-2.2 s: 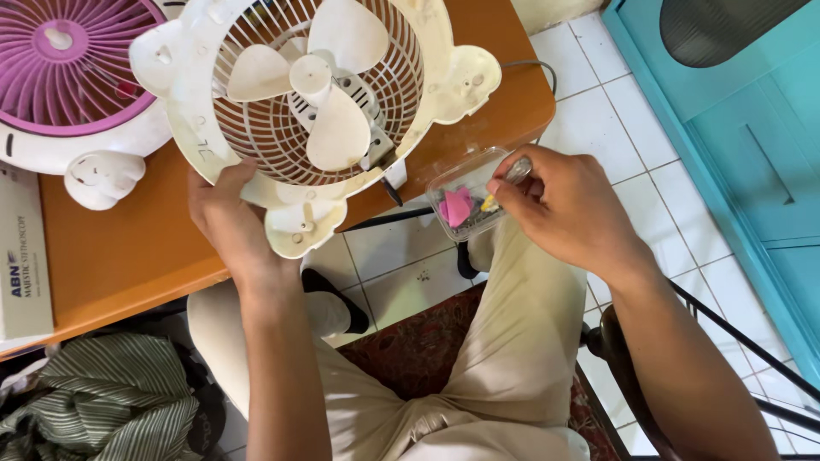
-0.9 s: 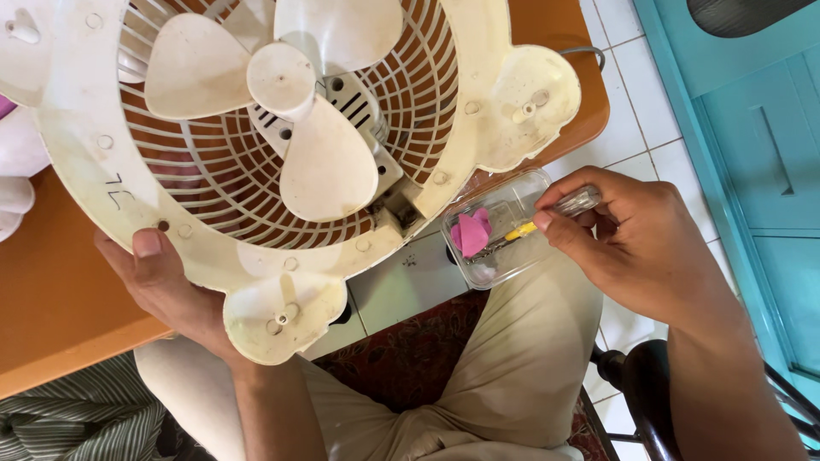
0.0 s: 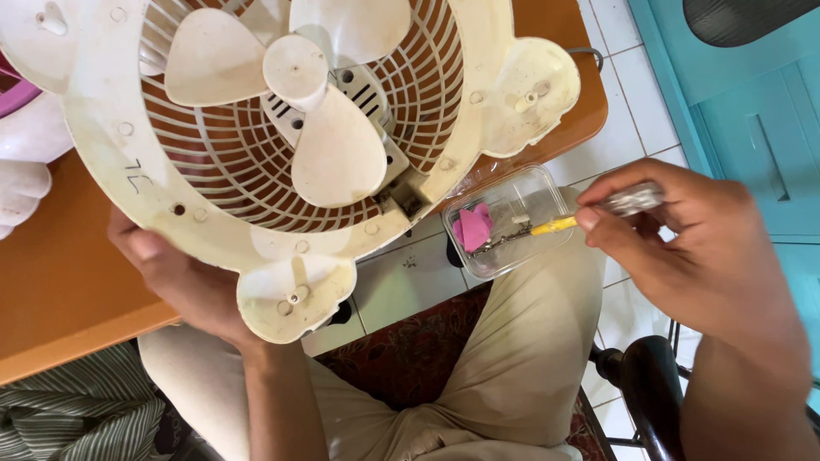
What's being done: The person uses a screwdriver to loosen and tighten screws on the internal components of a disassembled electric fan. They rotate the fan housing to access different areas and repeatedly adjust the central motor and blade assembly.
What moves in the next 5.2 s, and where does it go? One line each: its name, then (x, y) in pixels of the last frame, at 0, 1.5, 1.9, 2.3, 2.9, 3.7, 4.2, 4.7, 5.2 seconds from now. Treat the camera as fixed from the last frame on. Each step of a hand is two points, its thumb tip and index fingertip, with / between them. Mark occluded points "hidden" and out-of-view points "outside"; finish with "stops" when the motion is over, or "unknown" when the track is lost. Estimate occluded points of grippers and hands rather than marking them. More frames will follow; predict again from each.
yellow screwdriver with clear handle: (583, 216) (601, 195) (610, 194) (607, 206) (614, 223) (616, 230) (610, 238) (610, 241) (624, 248)
left hand: (141, 234)/(153, 184) (496, 229)/(488, 218) (502, 237)/(488, 213) (493, 243)/(490, 224) (496, 250)/(496, 221) (493, 251)/(494, 218) (493, 252)/(492, 214) (491, 252)/(489, 213) (501, 272)/(486, 225)
right hand: (588, 220)/(589, 205) (609, 187)/(613, 178) (615, 186)/(619, 176) (612, 199)/(613, 190) (616, 220)/(619, 205) (614, 227)/(617, 210) (608, 235)/(613, 217) (601, 239)/(609, 223) (616, 244)/(637, 226)

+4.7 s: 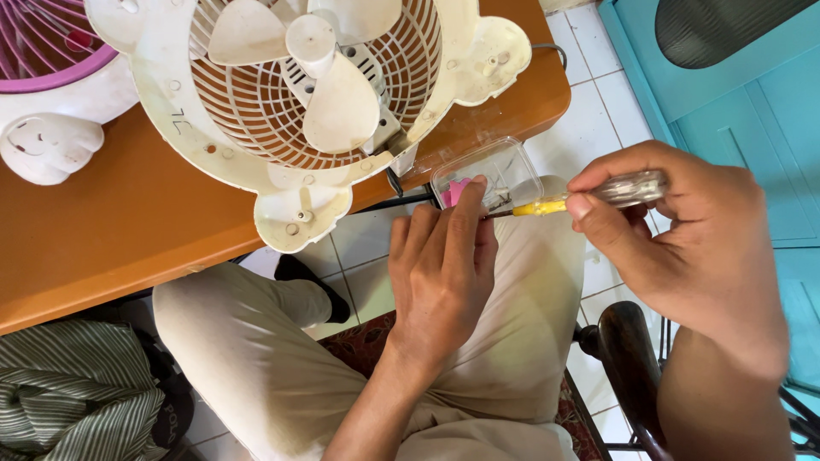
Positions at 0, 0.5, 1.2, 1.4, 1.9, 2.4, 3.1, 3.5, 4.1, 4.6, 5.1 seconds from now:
white fan housing with blades: (311, 58) (311, 58) (318, 57) (327, 72) (297, 115) (260, 135) (259, 133) (258, 121) (248, 123) (264, 127) (306, 117)
yellow screwdriver with clear handle: (579, 201) (590, 204) (630, 197) (608, 205) (450, 155) (321, 160) (398, 124) (400, 116) (305, 129) (335, 127) (373, 165)
small metal screw: hidden hidden (481, 194) (468, 202) (288, 150) (192, 182) (286, 175) (282, 171) (232, 190) (258, 187) (281, 178)
left hand: (479, 221)/(477, 177) (487, 234)/(473, 183) (211, 112)/(223, 101) (235, 138)/(247, 123) (214, 211)/(203, 188) (302, 278)/(260, 259) (263, 212)/(162, 58) (225, 171)/(161, 71) (143, 165)/outside (257, 214)/(221, 137) (276, 231)/(223, 147)
right hand: (572, 199)/(579, 186) (583, 200)/(601, 185) (647, 196)/(660, 185) (627, 195)/(630, 187) (464, 159)/(478, 139) (323, 150)/(351, 136) (395, 91)/(423, 101) (412, 78)/(432, 102) (286, 107)/(321, 108) (319, 83)/(354, 98) (366, 145)/(397, 143)

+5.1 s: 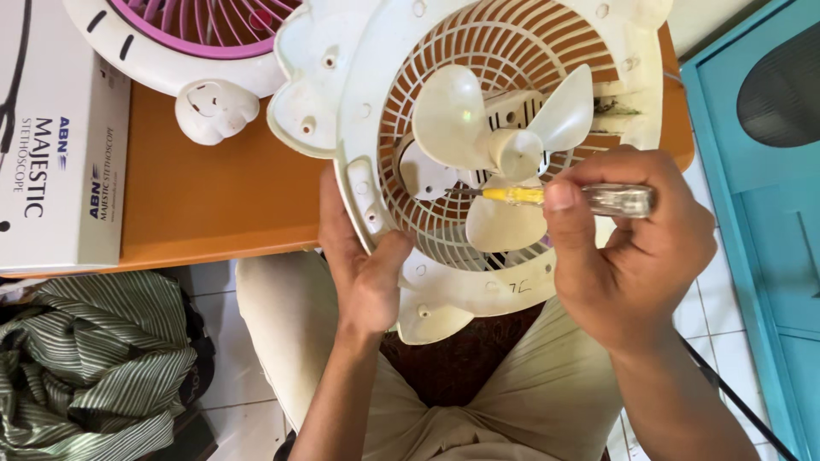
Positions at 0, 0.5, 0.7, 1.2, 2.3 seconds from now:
white fan housing with blades: (497, 141) (498, 148) (495, 148) (472, 162) (463, 178)
yellow screwdriver with clear handle: (551, 196) (523, 210) (510, 212) (480, 234) (514, 287)
small metal screw: (451, 191) (443, 197) (434, 200) (423, 213) hidden
left hand: (398, 234)/(367, 146) (395, 243)/(360, 160) (406, 246)/(370, 167) (420, 257)/(382, 176) (459, 315)/(391, 248)
right hand: (558, 179)/(576, 180) (519, 199)/(542, 197) (502, 201)/(527, 202) (464, 236)/(487, 219) (502, 300)/(534, 280)

